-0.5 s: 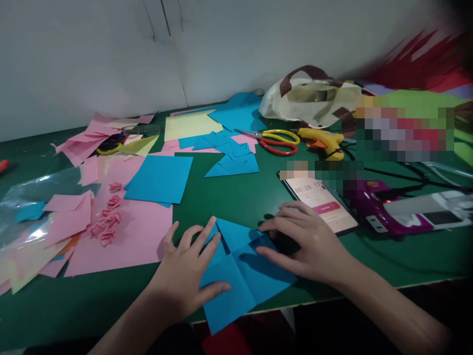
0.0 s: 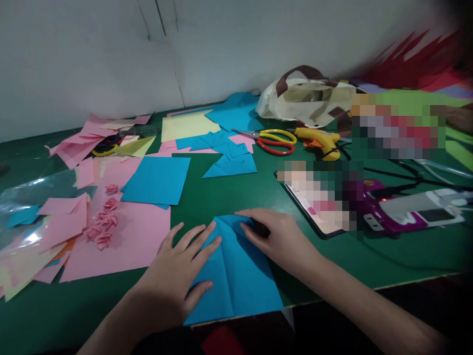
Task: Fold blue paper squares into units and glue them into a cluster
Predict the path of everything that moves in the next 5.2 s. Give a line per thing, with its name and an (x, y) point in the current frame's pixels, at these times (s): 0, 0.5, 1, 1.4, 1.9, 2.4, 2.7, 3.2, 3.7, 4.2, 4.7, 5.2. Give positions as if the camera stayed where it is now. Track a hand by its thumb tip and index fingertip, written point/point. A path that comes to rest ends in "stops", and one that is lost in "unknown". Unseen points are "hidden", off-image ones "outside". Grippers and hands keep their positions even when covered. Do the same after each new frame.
blue paper square with folded corners: (231, 270) (231, 274) (232, 277) (235, 276) (233, 276) (233, 276) (233, 277) (233, 278) (233, 278) (232, 277) (241, 281) (255, 264)
left hand: (207, 275)/(224, 241) (219, 258)/(218, 243) (220, 257)/(220, 245) (220, 257)/(232, 236) (218, 257)/(230, 235) (218, 258)/(229, 235) (218, 257)/(229, 235) (221, 256)/(226, 224) (242, 281)/(226, 224) (227, 261)/(225, 225) (231, 267)/(224, 224) (246, 287)/(223, 231)
right hand: (245, 224)/(234, 217) (244, 236)/(229, 227) (244, 240)/(228, 231) (243, 240)/(227, 230) (246, 239)/(229, 231) (248, 239)/(229, 232) (250, 238)/(228, 230) (255, 244)/(229, 234) (271, 246)/(249, 247) (234, 238)/(237, 226) (240, 229)/(232, 231) (256, 228)/(238, 226)

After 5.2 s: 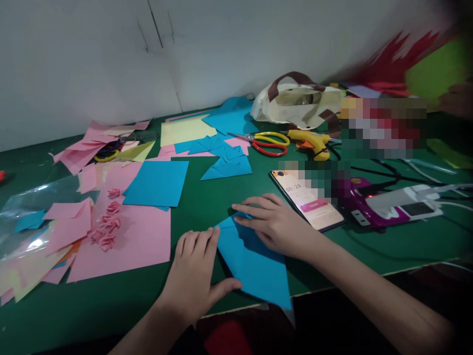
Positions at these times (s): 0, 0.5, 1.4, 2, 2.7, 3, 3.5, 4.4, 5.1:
blue paper square with folded corners: (251, 260) (227, 212) (220, 210) stops
left hand: (243, 282)/(221, 231) (224, 260)/(214, 236) (220, 271)/(223, 246) (224, 273)/(228, 246) (223, 271)/(229, 244) (223, 271)/(225, 244) stops
right hand: (251, 226)/(235, 225) (248, 231)/(242, 240) (241, 228)/(244, 233) (239, 228)/(245, 234) (241, 227)/(247, 234) (239, 227)/(247, 232) (238, 229)/(250, 232) stops

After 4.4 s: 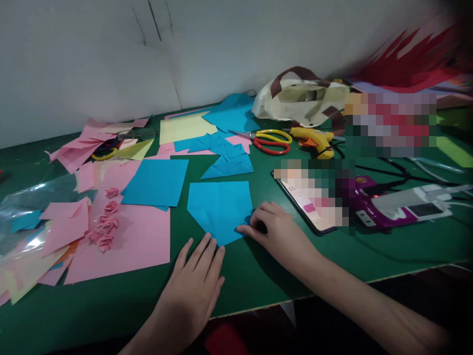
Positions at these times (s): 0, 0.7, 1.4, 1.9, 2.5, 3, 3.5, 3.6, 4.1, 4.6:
left hand: (221, 274)/(225, 250) (223, 275)/(228, 248) (222, 274)/(229, 248) (221, 275)/(227, 248) (219, 276)/(229, 247) (242, 297)/(229, 245) (239, 292)/(227, 248) (242, 293)/(227, 248) (251, 297)/(233, 242) (255, 307)/(231, 242)
right hand: (239, 227)/(253, 232) (240, 227)/(253, 231) (239, 226)/(252, 231) (241, 227)/(253, 231) (241, 224)/(252, 231) (241, 224)/(252, 231) (241, 224)/(252, 231) (241, 224)/(252, 231) (238, 230)/(232, 230) (250, 223)/(237, 224)

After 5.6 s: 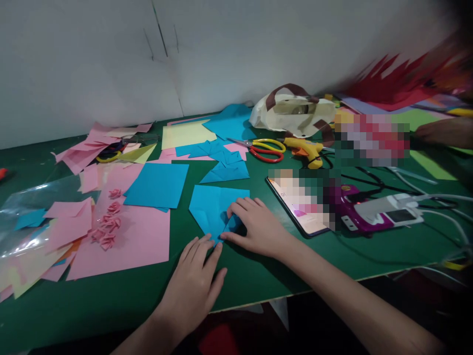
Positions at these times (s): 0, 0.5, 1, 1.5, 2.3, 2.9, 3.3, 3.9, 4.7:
blue paper square with folded corners: (219, 212) (217, 213) (213, 230) (212, 237) (212, 238) (211, 235) stops
left hand: (222, 267)/(226, 246) (224, 279)/(228, 248) (240, 295)/(249, 273) (232, 277)/(240, 259) (230, 281)/(239, 258) stops
right hand: (221, 235)/(229, 221) (234, 203)/(243, 187) (232, 211)/(231, 203) (234, 229)/(222, 229) (231, 241)/(219, 237) (227, 228)/(213, 215) (228, 227)/(213, 208) (230, 225)/(213, 210) (232, 221)/(220, 212)

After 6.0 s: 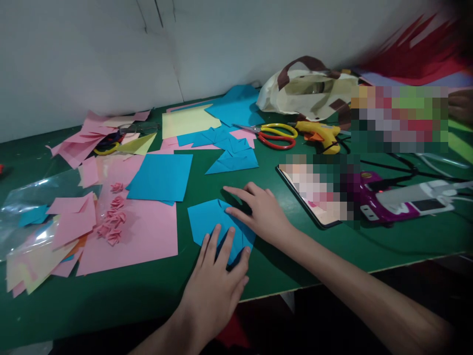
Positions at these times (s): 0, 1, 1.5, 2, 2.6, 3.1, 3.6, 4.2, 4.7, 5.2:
left hand: (246, 274)/(249, 250) (242, 273)/(250, 250) (248, 275)/(250, 249) (248, 275)/(250, 250) (240, 272)/(250, 249) (240, 272)/(251, 248) (246, 274)/(251, 250) (242, 264)/(245, 244) (243, 265)/(246, 243) (245, 267)/(247, 244)
right hand: (228, 208)/(224, 189) (218, 195)/(234, 198) (222, 201)/(237, 204) (223, 200)/(236, 204) (252, 211)/(259, 212) (250, 219)/(253, 210) (253, 214)/(254, 214) (255, 230)/(238, 224) (259, 221)/(251, 221) (255, 211)/(253, 214)

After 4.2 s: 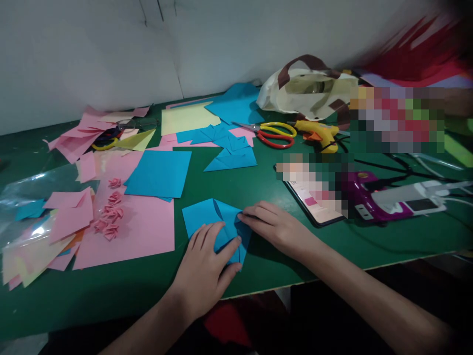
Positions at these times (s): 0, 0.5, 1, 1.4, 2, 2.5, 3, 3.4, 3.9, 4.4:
blue paper square with folded corners: (219, 229) (220, 229) (220, 229) (220, 229) (231, 246) (228, 246) (241, 246) stops
left hand: (237, 260)/(241, 240) (238, 261)/(242, 240) (240, 263)/(243, 241) (238, 263)/(243, 240) (221, 236)/(222, 215) (211, 222)/(228, 217) (222, 227)/(233, 211) stops
right hand: (251, 226)/(234, 221) (255, 218)/(248, 218) (252, 208)/(250, 211) (250, 212)/(249, 209) (243, 223)/(240, 214) (244, 224)/(240, 213) (242, 209)/(232, 202) (240, 206)/(230, 202) (240, 204)/(228, 200) (240, 205)/(225, 200)

